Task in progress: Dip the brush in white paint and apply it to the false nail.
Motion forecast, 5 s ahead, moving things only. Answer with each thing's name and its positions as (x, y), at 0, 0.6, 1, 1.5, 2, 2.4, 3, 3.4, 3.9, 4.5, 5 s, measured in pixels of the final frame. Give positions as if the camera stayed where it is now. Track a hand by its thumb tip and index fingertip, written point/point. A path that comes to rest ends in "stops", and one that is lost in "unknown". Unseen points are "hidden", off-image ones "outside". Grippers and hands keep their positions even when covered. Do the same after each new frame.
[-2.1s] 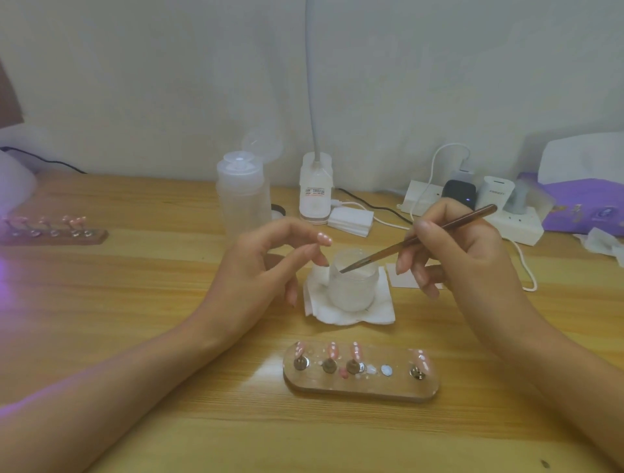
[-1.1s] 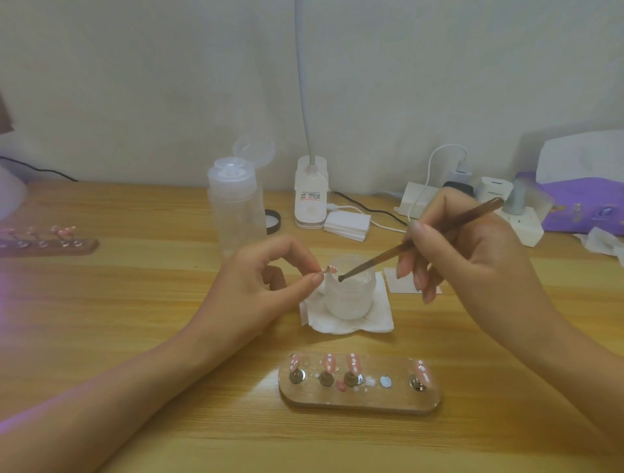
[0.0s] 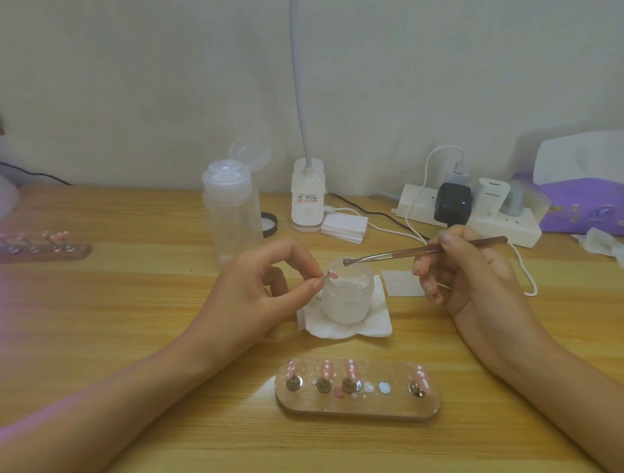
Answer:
right hand: (446, 233)/(439, 248) (436, 233)/(438, 253) (432, 233)/(431, 255) (438, 231)/(435, 251) (432, 230)/(431, 254) (435, 230)/(434, 250) (437, 230)/(437, 255) (436, 227)/(445, 254) (431, 233)/(434, 257) stops

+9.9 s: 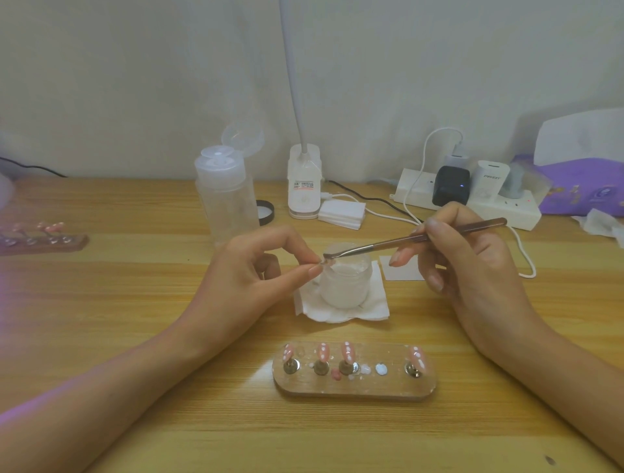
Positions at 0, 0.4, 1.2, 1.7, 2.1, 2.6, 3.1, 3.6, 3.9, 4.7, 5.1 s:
brown-handled nail brush: (415, 239) (418, 239) (420, 240) (459, 226) (428, 234) (421, 237) stops
right hand: (432, 210)/(430, 236) (427, 213)/(429, 238) (432, 217)/(429, 239) (467, 209)/(474, 226) (440, 211)/(442, 232) (434, 215)/(438, 235) (432, 212)/(436, 237) (430, 216)/(432, 239) (433, 216)/(433, 239) (428, 216)/(436, 240) (435, 214)/(441, 238)

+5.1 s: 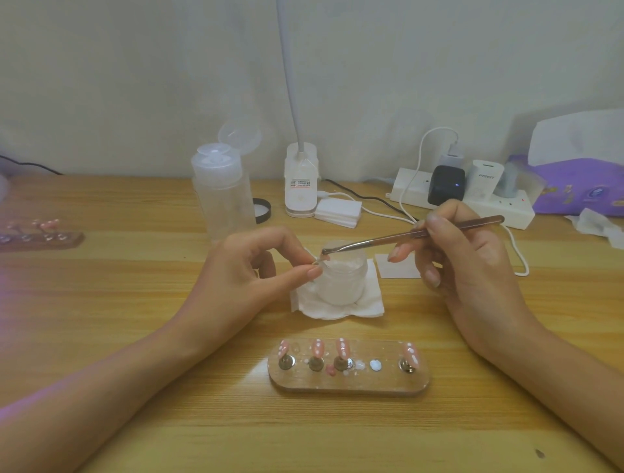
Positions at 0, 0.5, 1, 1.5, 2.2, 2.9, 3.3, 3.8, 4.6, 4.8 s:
brown-handled nail brush: (413, 234) (413, 238) (412, 239) (414, 233) (415, 237) (418, 237) (427, 231) stops
pink dotted false nail on metal peg: (323, 257) (322, 259) (323, 259) (322, 260) (323, 259) (314, 250) (320, 228) hidden hidden hidden
left hand: (322, 269)/(310, 272) (320, 268)/(308, 271) (320, 268)/(308, 270) (322, 269)/(307, 270) (318, 269)/(307, 273) (308, 256)/(309, 254) (328, 241)/(320, 240) (411, 395)/(407, 383) (427, 353)/(417, 346) (407, 349)/(402, 366)

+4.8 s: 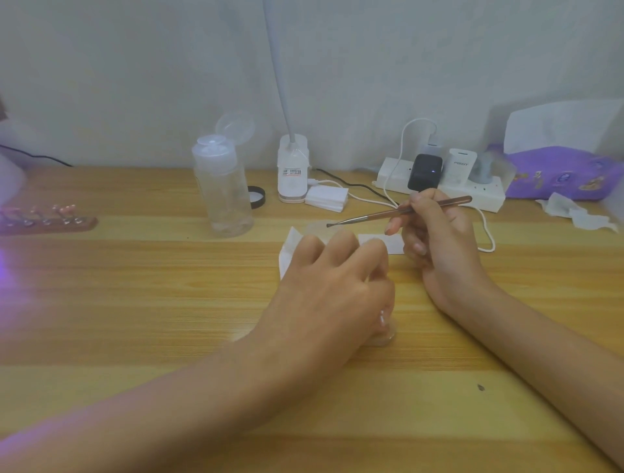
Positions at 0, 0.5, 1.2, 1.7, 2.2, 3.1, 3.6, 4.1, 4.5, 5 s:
brown-handled nail brush: (399, 212) (402, 207) (373, 214) (394, 213) (384, 210) (378, 212) (395, 212) (381, 198) (372, 202) (379, 207)
pink dotted false nail on metal peg: (383, 319) (308, 181) (287, 212) (297, 221) (304, 231) stops
left hand: (374, 306)/(370, 320) (304, 187)/(297, 194) (293, 222)/(293, 220) (298, 229)/(290, 227) (299, 236)/(292, 235) stops
right hand: (410, 193)/(411, 211) (413, 187)/(415, 203) (361, 202)/(363, 218) (406, 195)/(404, 209) (394, 186)/(398, 207) (391, 189)/(394, 212) (405, 193)/(408, 211) (376, 179)/(382, 200) (362, 189)/(367, 207) (377, 191)/(378, 209)

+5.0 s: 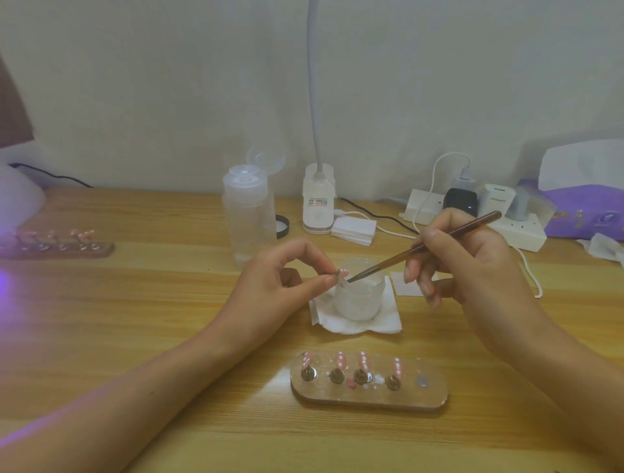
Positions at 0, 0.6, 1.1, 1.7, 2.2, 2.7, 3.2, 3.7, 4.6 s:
right hand: (421, 230)/(423, 251) (400, 250)/(404, 266) (444, 236)/(445, 253) (442, 235)/(434, 249) (440, 236)/(436, 253) (444, 231)/(440, 250) (438, 236)/(436, 254) (446, 232)/(443, 251) (441, 234)/(443, 252)

